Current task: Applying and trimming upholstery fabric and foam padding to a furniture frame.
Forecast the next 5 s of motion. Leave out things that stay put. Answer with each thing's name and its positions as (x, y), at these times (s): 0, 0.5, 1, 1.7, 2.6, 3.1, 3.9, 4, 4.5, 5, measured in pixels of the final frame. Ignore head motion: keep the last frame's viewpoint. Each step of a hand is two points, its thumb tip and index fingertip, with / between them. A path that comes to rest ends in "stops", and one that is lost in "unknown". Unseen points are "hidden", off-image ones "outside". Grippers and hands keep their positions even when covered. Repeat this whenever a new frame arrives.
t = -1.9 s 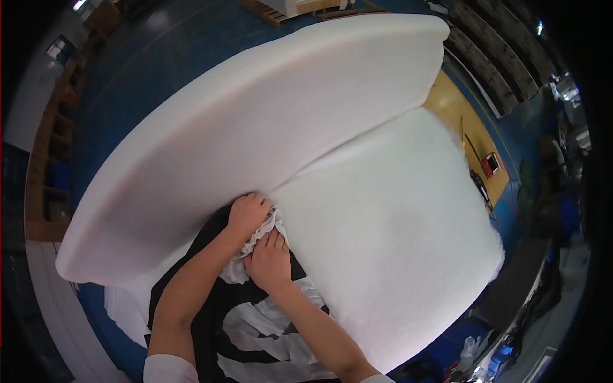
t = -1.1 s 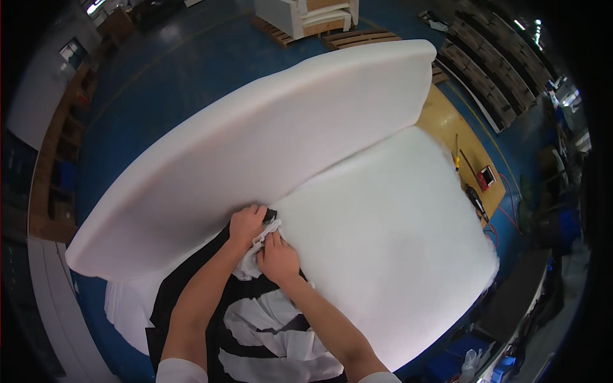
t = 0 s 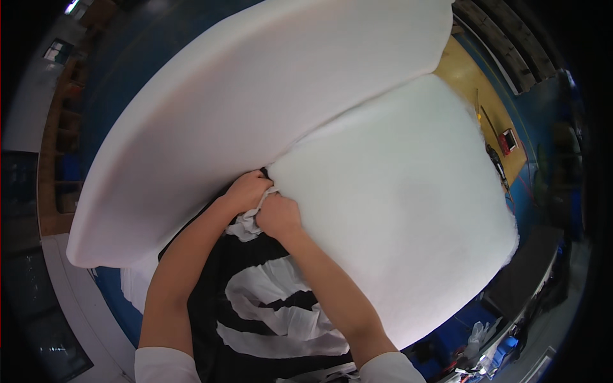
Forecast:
black upholstery cover with white pull strips: (244, 287) (249, 307) (255, 307) (272, 337) outside outside outside outside outside (340, 376)
left hand: (262, 192)/(271, 185) (263, 185)/(269, 182) (264, 228)/(273, 202) (261, 221)/(274, 198) (340, 351)/(332, 345) (353, 365)/(368, 355) (329, 364)/(345, 353) (321, 367)/(332, 355) (320, 368)/(315, 353) (339, 361)/(322, 353)
right hand: (264, 212)/(270, 208) (297, 296)/(292, 287) (270, 286)/(283, 256) (284, 295)/(301, 266) (357, 353)/(355, 352) (361, 345)/(361, 341) (364, 359)/(367, 347) (361, 362)/(363, 350) (390, 344)/(384, 333) (492, 176)/(488, 174)

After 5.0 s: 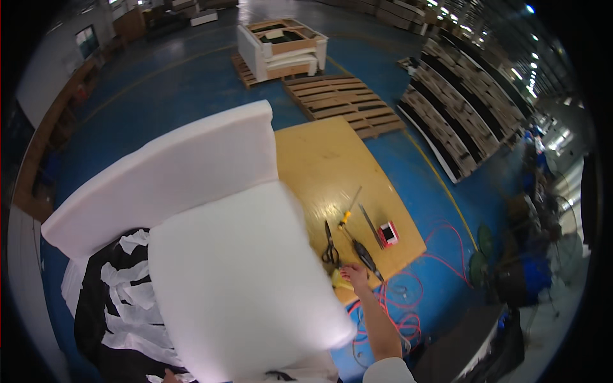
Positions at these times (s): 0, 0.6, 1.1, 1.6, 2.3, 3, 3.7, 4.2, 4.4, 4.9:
yellow-handled screwdriver: (350, 210) (348, 207) (322, 238) (255, 378) outside outside (197, 374) outside outside outside
black upholstery cover with white pull strips: (120, 321) (120, 321) (120, 321) (113, 357) (122, 370) (122, 337) (114, 337) (115, 333) (112, 336) (121, 330)
left hand: (180, 379)/(169, 368) outside (202, 382)/(205, 381) (164, 377)/(164, 373) outside (200, 370)/(197, 368) (185, 378)/(186, 377) (167, 365)/(164, 358) (143, 376)/(140, 371) (185, 354)/(186, 350)
right hand: (345, 268)/(343, 266) (340, 218)/(342, 214) (328, 271)/(337, 256) outside/(269, 380) outside outside (202, 376)/(206, 375) outside outside outside

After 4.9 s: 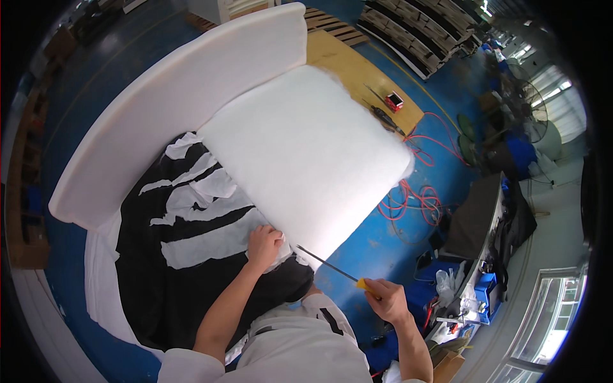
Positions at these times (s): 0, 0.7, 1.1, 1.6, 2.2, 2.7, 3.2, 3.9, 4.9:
yellow-handled screwdriver: (345, 274) (287, 244) (291, 244) (295, 243) (297, 261) (323, 248) (262, 219) (279, 214) (264, 216)
black upholstery cover with white pull strips: (201, 244) (193, 247) (186, 246) (187, 245) (188, 249) (195, 247) (186, 240) (180, 246) (185, 251)
left hand: (282, 242)/(282, 236) (273, 266)/(270, 252) (272, 265)/(270, 255) (265, 256)/(263, 247) (217, 277)/(215, 273) (264, 222)/(262, 216) (244, 242)/(238, 231) stops
right hand: (367, 291)/(365, 280) (293, 254)/(296, 253) (302, 253)/(304, 253) (304, 252)/(305, 250) (318, 282)/(319, 269) (347, 262)/(344, 251) (272, 231)/(276, 233) (281, 221)/(282, 221) (267, 220)/(270, 221)

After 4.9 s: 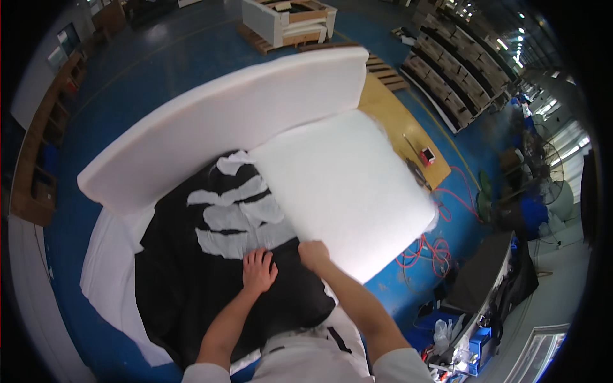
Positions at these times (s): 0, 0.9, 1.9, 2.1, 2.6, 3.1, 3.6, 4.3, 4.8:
yellow-handled screwdriver: (302, 246) (318, 258) (345, 246) (325, 231) (299, 221) (293, 223) (299, 220) (292, 231) (293, 221)
black upholstery cover with white pull strips: (218, 263) (231, 252) (222, 253) (222, 253) (220, 254) (217, 258) (219, 255) (216, 256) (214, 257)
left hand: (274, 265)/(270, 254) (240, 287)/(231, 292) (286, 231)/(289, 222) (287, 233)/(287, 223) (272, 249)/(268, 241) stops
right hand: (304, 250)/(306, 252) (338, 266)/(336, 259) (364, 259)/(363, 250) (344, 238)/(343, 232) (301, 224)/(303, 225) (306, 223)/(307, 224) (306, 220)/(308, 219) (300, 230)/(303, 231) (304, 221)/(307, 222)

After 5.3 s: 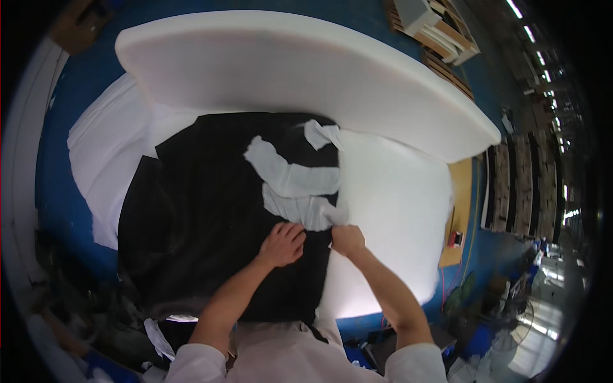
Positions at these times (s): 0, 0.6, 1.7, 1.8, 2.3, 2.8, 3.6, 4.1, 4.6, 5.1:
yellow-handled screwdriver: (333, 240) (346, 239) (366, 258) (357, 255) (325, 264) (374, 250) (373, 221) (333, 213) (348, 214) (332, 208)
black upholstery cover with white pull strips: (228, 215) (230, 217) (255, 229) (264, 222) (284, 227) (246, 215) (234, 215) stops
left hand: (300, 246)/(303, 235) (300, 244)/(302, 233) (275, 202)/(270, 189) (263, 210)/(251, 192) (257, 209)/(247, 198) (325, 228)/(327, 215) (330, 238)/(334, 223) (278, 236)/(279, 217) stops
right hand: (338, 240)/(338, 240) (355, 245)/(355, 244) (370, 282)/(368, 278) (363, 278)/(363, 272) (337, 286)/(339, 278) (388, 271)/(390, 264) (387, 231)/(388, 232) (339, 217)/(340, 216) (353, 218)/(354, 219) (340, 210)/(341, 211)

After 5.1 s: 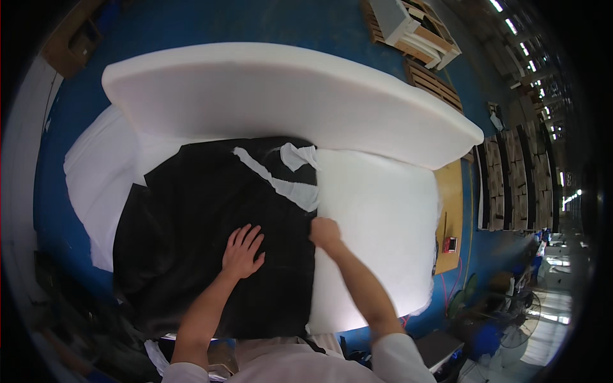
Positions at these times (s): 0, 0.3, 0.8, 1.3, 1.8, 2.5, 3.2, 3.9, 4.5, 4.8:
yellow-handled screwdriver: (314, 227) (343, 247) (342, 254) (366, 262) (358, 208) (345, 193) (327, 196) (352, 241) (349, 252) (320, 221)
black upholstery cover with white pull strips: (218, 239) (225, 237) (243, 238) (229, 234) (219, 236) (220, 231) (219, 235) (229, 232) (256, 230) (263, 224)
left hand: (263, 253)/(261, 235) (278, 231)/(266, 223) (239, 177)/(236, 173) (308, 214)/(312, 203) (310, 221)/(315, 206) (256, 218)/(254, 198) (256, 216)/(250, 197) (279, 170)/(265, 174) (229, 130)/(227, 126) (284, 136)/(280, 132)
right hand: (322, 228)/(324, 228) (357, 259)/(358, 259) (349, 278)/(350, 272) (376, 279)/(378, 271) (378, 217)/(378, 217) (350, 193)/(353, 192) (336, 200)/(339, 201) (365, 257)/(369, 255) (358, 274)/(358, 270) (332, 242)/(335, 235)

